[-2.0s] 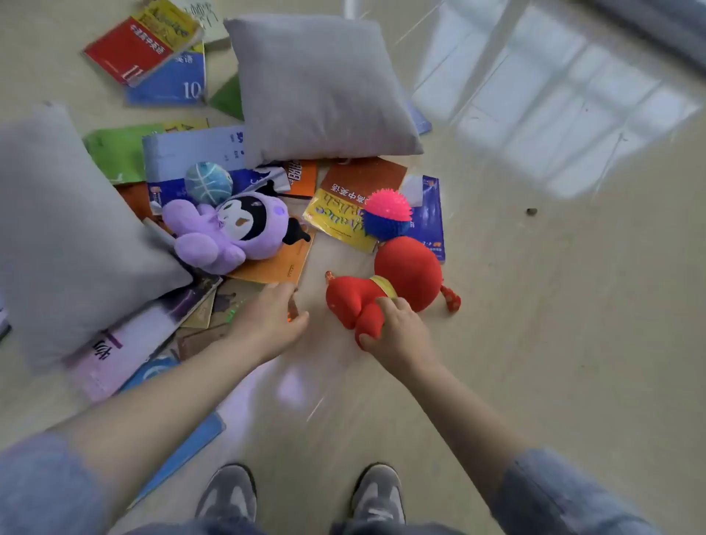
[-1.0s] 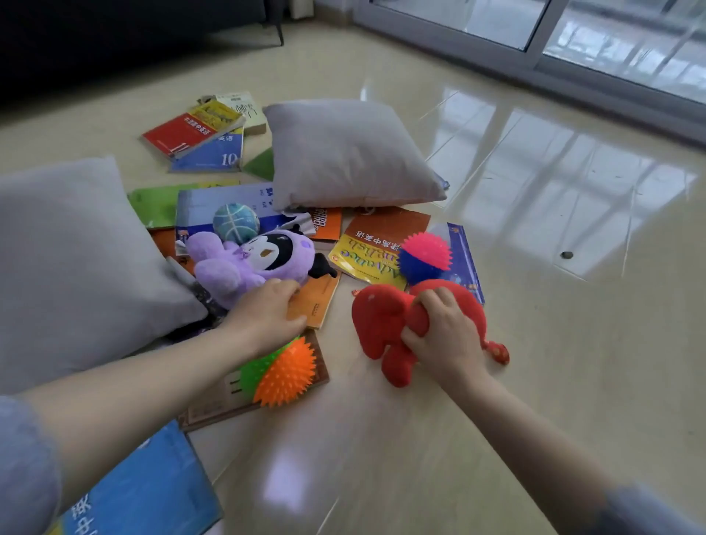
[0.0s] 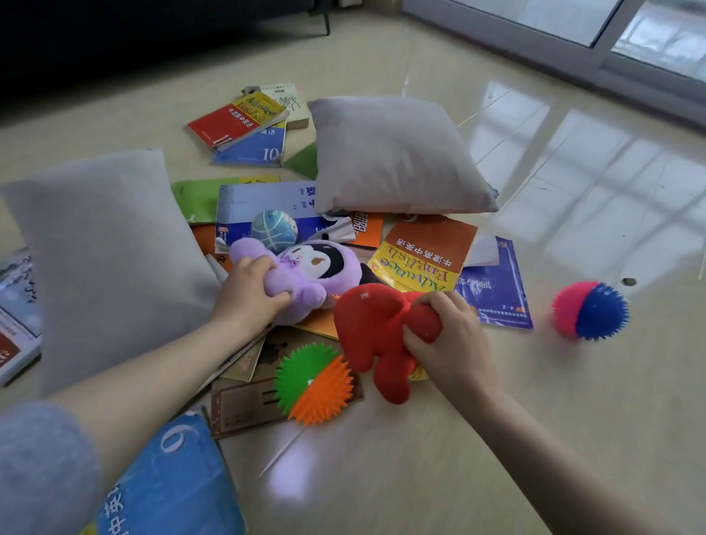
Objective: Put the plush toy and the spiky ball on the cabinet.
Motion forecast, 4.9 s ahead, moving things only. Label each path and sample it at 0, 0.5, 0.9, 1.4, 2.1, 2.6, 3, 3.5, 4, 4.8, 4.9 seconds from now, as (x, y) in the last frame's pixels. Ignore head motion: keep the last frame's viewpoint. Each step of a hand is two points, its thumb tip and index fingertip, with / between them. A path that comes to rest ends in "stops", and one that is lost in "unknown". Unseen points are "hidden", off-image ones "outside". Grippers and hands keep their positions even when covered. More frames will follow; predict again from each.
red plush toy: (381, 331) (430, 299) (518, 281) hidden hidden hidden hidden hidden hidden hidden hidden
purple plush toy: (300, 276) (349, 225) (433, 81) hidden hidden hidden hidden hidden hidden hidden hidden
left hand: (289, 288)/(275, 268) (348, 219)/(328, 204) (460, 5)/outside unknown
right hand: (405, 326)/(410, 306) (487, 256)/(498, 242) outside unknown

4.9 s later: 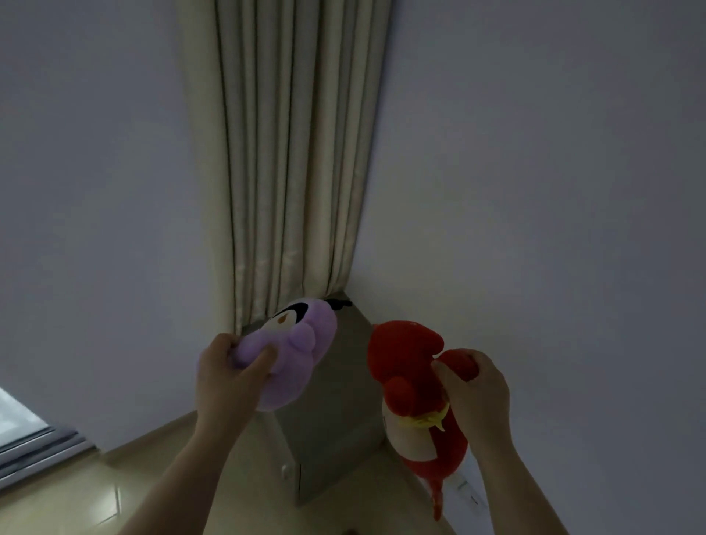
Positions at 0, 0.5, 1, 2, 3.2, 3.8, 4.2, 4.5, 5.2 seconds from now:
red plush toy: (416, 397) (395, 309) (377, 314) (365, 322) (343, 316) (343, 316) (343, 316) (343, 316) hidden
purple plush toy: (285, 351) (303, 281) (307, 257) (321, 279) (317, 294) (317, 294) (317, 294) (317, 294) hidden
left hand: (274, 348)/(255, 351) (303, 271)/(286, 274) (305, 251)/(296, 246) (322, 292)/(316, 287) (304, 270)/(302, 266) (281, 281)/(278, 274) (194, 342)/(183, 335) outside unknown
right hand: (435, 358)/(443, 352) (406, 290)/(412, 285) (387, 296)/(391, 292) (371, 300)/(378, 300) (347, 278)/(354, 274) (326, 266)/(327, 260) (245, 305)/(242, 298) (106, 454)/(90, 435) unknown

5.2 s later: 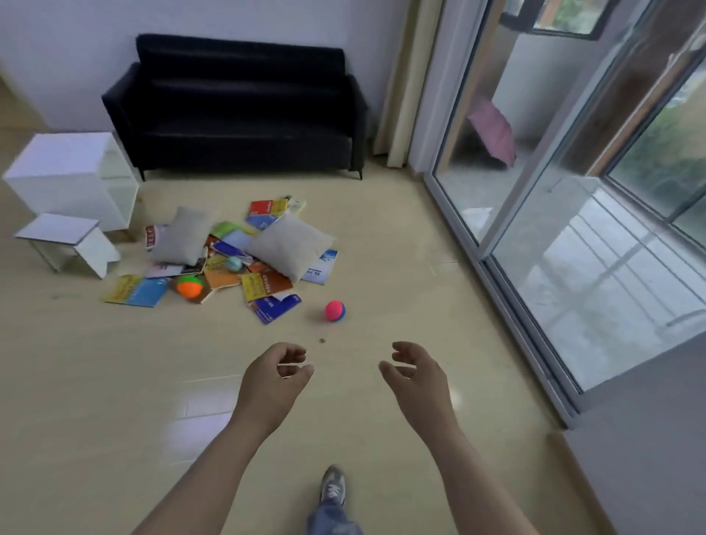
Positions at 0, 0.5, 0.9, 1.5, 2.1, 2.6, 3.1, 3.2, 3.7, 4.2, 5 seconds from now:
pink and blue spiky ball: (335, 311) (335, 311) (335, 311) (335, 311) (335, 311) (335, 311) (335, 311) (335, 311) (334, 310) (336, 313) (285, 278)
left hand: (309, 367)/(307, 354) (258, 260)/(255, 254) (249, 225)/(247, 220) (224, 180)/(224, 177) (262, 174)/(262, 174) (275, 213)/(276, 211) (282, 269)/(284, 268) (286, 276)/(288, 274) (294, 284)/(296, 282) (292, 289)/(294, 288) (253, 271)/(253, 268)
right hand: (384, 362)/(391, 342) (316, 254)/(322, 245) (301, 226)/(308, 220) (268, 200)/(278, 199) (297, 202)/(308, 204) (303, 237)/(314, 240) (305, 287)/(317, 286) (309, 293)/(322, 291) (318, 305)/(333, 299) (322, 308)/(338, 303) (273, 280)/(284, 267)

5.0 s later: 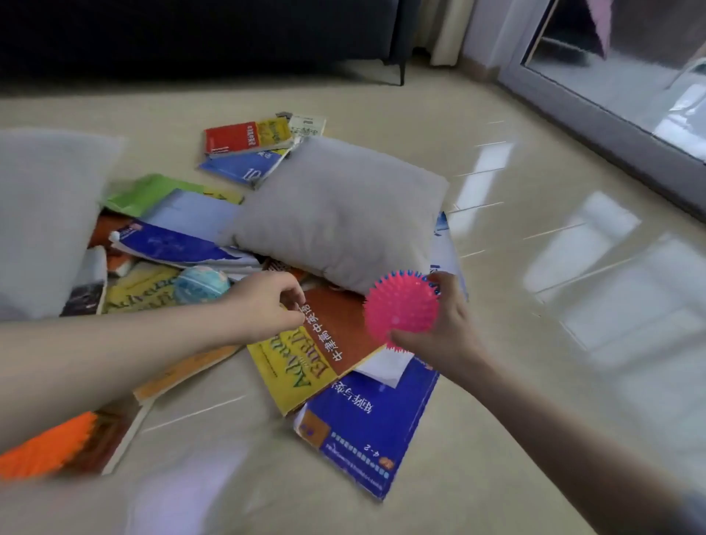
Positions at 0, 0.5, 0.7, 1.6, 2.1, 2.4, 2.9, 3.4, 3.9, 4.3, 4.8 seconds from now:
pink and blue spiky ball: (402, 310) (260, 333) (232, 348) (226, 346) (297, 335) (324, 333) (392, 274) hidden hidden hidden hidden
orange and green spiky ball: (46, 447) (46, 447) (46, 447) (101, 405) (186, 360) (234, 340) (263, 295) hidden hidden hidden hidden
left hand: (304, 316)/(303, 305) (137, 380)/(139, 352) (114, 402)/(112, 358) (128, 394)/(123, 345) (209, 345)/(194, 311) (250, 321)/(238, 301) (295, 218)/(259, 223) unknown
right hand: (391, 336)/(422, 280) (238, 368)/(252, 296) (206, 384)/(221, 308) (194, 381)/(218, 306) (274, 359)/(306, 287) (303, 345)/(329, 290) (385, 245)/(410, 222) unknown

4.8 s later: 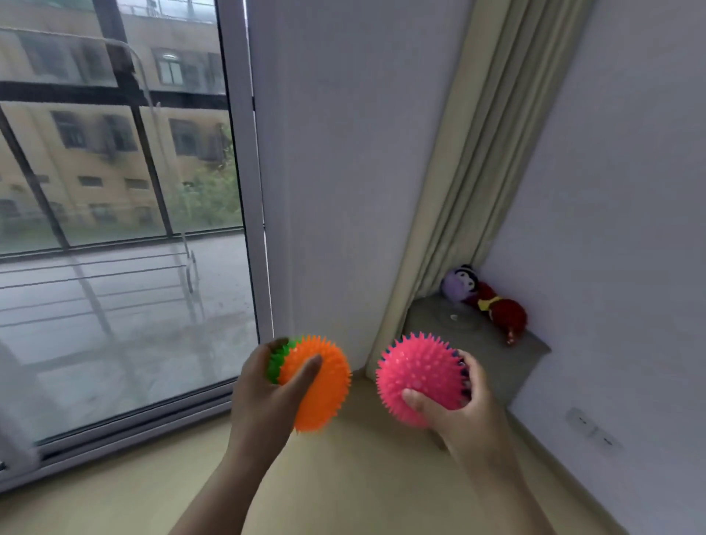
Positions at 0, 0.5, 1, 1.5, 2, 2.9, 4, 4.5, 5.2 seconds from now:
pink and blue spiky ball: (421, 379) (500, 311) (556, 277) (521, 255) (490, 279) (470, 314) (471, 315) (471, 315) hidden
orange and green spiky ball: (311, 382) (426, 291) (496, 265) (475, 247) (458, 265) (451, 292) (449, 300) stops
left hand: (322, 355)/(297, 339) (434, 273)/(414, 265) (502, 251)/(481, 248) (481, 235)/(465, 236) (466, 253)/(449, 258) (455, 281)/(441, 282) (459, 278)/(454, 276) (449, 249)/(443, 246) (421, 300)/(410, 297)
right hand: (407, 404)/(450, 343) (487, 313)/(521, 293) (552, 273)/(568, 263) (517, 248)/(528, 247) (484, 271)/(494, 272) (471, 310)/(475, 302) (483, 283)/(485, 281) (476, 255)/(475, 252) (425, 274)/(413, 266)

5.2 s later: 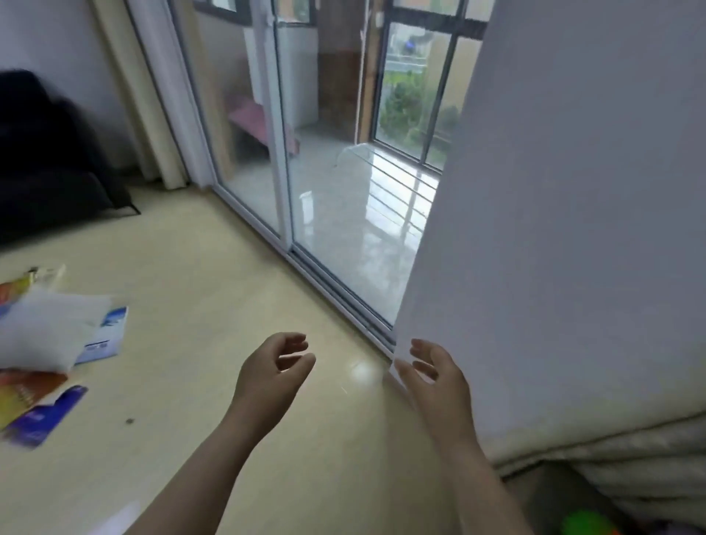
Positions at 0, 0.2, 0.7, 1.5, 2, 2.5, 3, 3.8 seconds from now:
left hand: (311, 354)/(308, 335) (115, 377)/(111, 357) outside outside outside outside outside outside
right hand: (399, 359)/(409, 336) (225, 353)/(238, 329) outside outside outside outside outside outside

